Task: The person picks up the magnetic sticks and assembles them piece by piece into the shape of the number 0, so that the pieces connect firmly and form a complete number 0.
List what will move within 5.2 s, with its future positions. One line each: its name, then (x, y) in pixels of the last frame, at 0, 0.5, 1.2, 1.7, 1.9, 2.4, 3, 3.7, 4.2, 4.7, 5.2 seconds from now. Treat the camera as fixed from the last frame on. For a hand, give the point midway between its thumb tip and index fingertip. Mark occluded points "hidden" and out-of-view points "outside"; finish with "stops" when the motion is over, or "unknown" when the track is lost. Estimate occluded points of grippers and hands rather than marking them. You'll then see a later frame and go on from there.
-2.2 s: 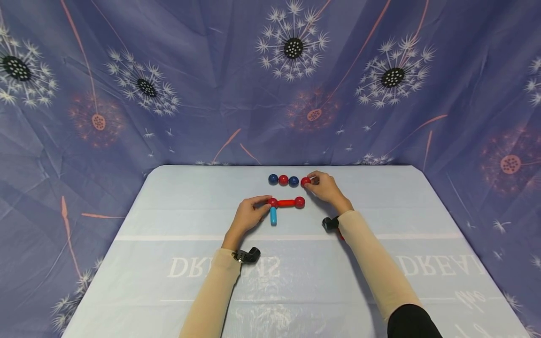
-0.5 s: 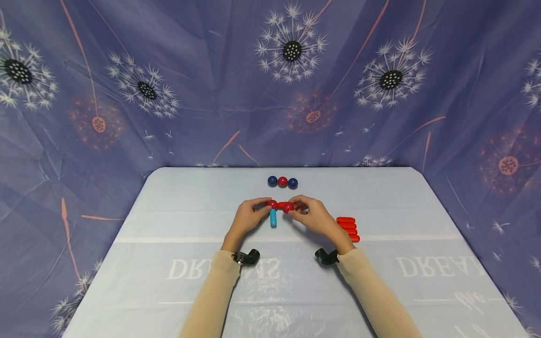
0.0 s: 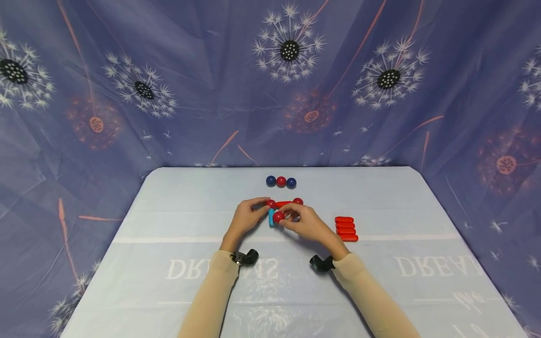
red magnetic ball: (279, 218) (273, 227) (273, 231) (273, 230) (273, 229) (274, 228) (278, 223) (276, 218) stops
red and light blue magnetic stick assembly: (272, 205) (272, 204) (273, 205) (272, 205) (272, 203) (273, 202) (273, 199) (274, 194) stops
red magnetic stick: (344, 220) (344, 220) (344, 220) (344, 220) (344, 220) (344, 220) (344, 220) (344, 220) (343, 219) (344, 218) (330, 211)
left hand: (270, 204) (270, 204) (269, 203) (269, 203) (269, 202) (268, 209) (276, 224) (275, 218) (274, 216) stops
right hand: (279, 219) (273, 230) (274, 233) (274, 232) (274, 232) (276, 229) (292, 220) (346, 215) (349, 219) (352, 218) (336, 213)

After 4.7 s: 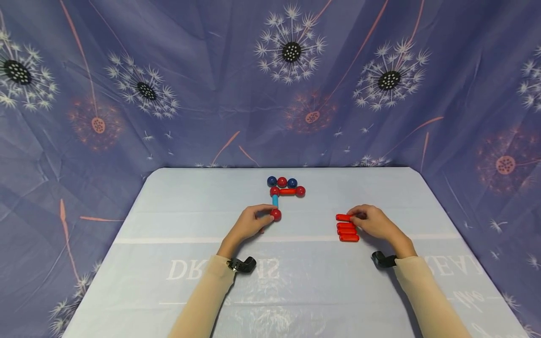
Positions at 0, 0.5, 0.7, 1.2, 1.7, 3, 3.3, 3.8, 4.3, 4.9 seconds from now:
red magnetic stick: (345, 218) (331, 211) (320, 211) (298, 212) (295, 214) (289, 216) (288, 218) (286, 222) (282, 224) (279, 227)
right hand: (353, 219) (337, 214) (326, 213) (304, 215) (301, 216) (296, 219) (295, 222) (294, 228) (288, 232) (281, 231)

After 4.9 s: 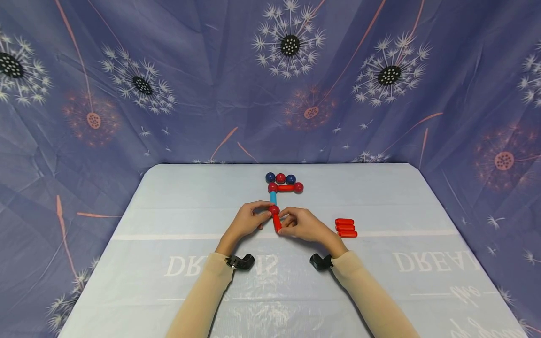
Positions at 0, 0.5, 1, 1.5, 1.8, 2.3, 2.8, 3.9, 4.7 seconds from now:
right hand: (279, 227) (276, 228) (276, 225) (283, 215) (286, 203) (291, 182) (292, 175) (292, 177) (294, 187)

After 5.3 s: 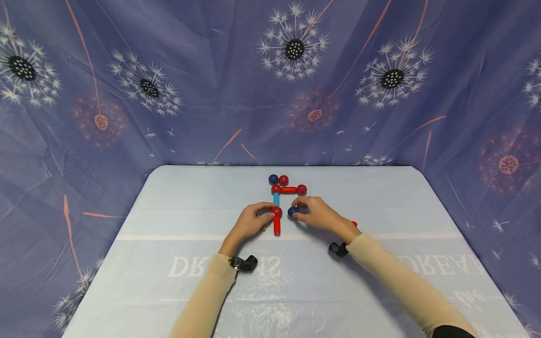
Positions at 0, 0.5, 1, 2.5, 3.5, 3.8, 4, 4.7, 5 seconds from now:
dark blue magnetic ball: (292, 213) (286, 222) (278, 233) (279, 241) stops
left hand: (275, 212) (276, 212) (276, 212) (272, 210) (274, 231) (280, 239) stops
right hand: (293, 213) (286, 223) (279, 236) (286, 239) (316, 214) (334, 206) (344, 208) (354, 225) (354, 224)

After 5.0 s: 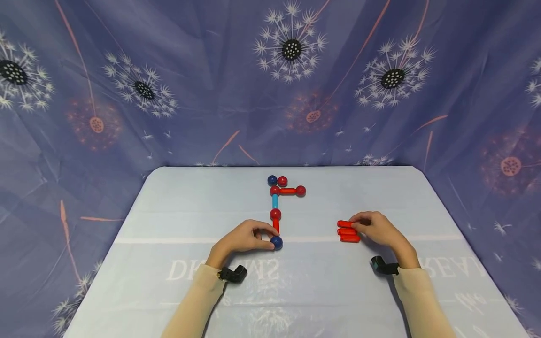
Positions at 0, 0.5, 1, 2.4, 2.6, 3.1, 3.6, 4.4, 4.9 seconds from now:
red magnetic stick: (346, 224) (342, 222) (336, 225) (306, 232) (303, 233) (299, 237) (291, 242) (291, 248) (284, 256)
right hand: (354, 226) (349, 224) (343, 226) (312, 233) (309, 235) (305, 239) (297, 244) (297, 254) (286, 262)

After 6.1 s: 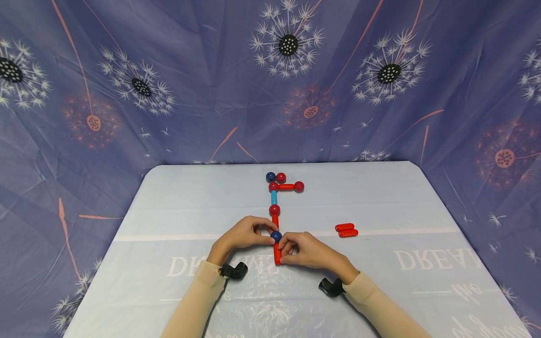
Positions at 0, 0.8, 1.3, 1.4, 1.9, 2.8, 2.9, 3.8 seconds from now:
right hand: (280, 259) (283, 257) (287, 237) (287, 226) (285, 189) (281, 174) (280, 175) (287, 173)

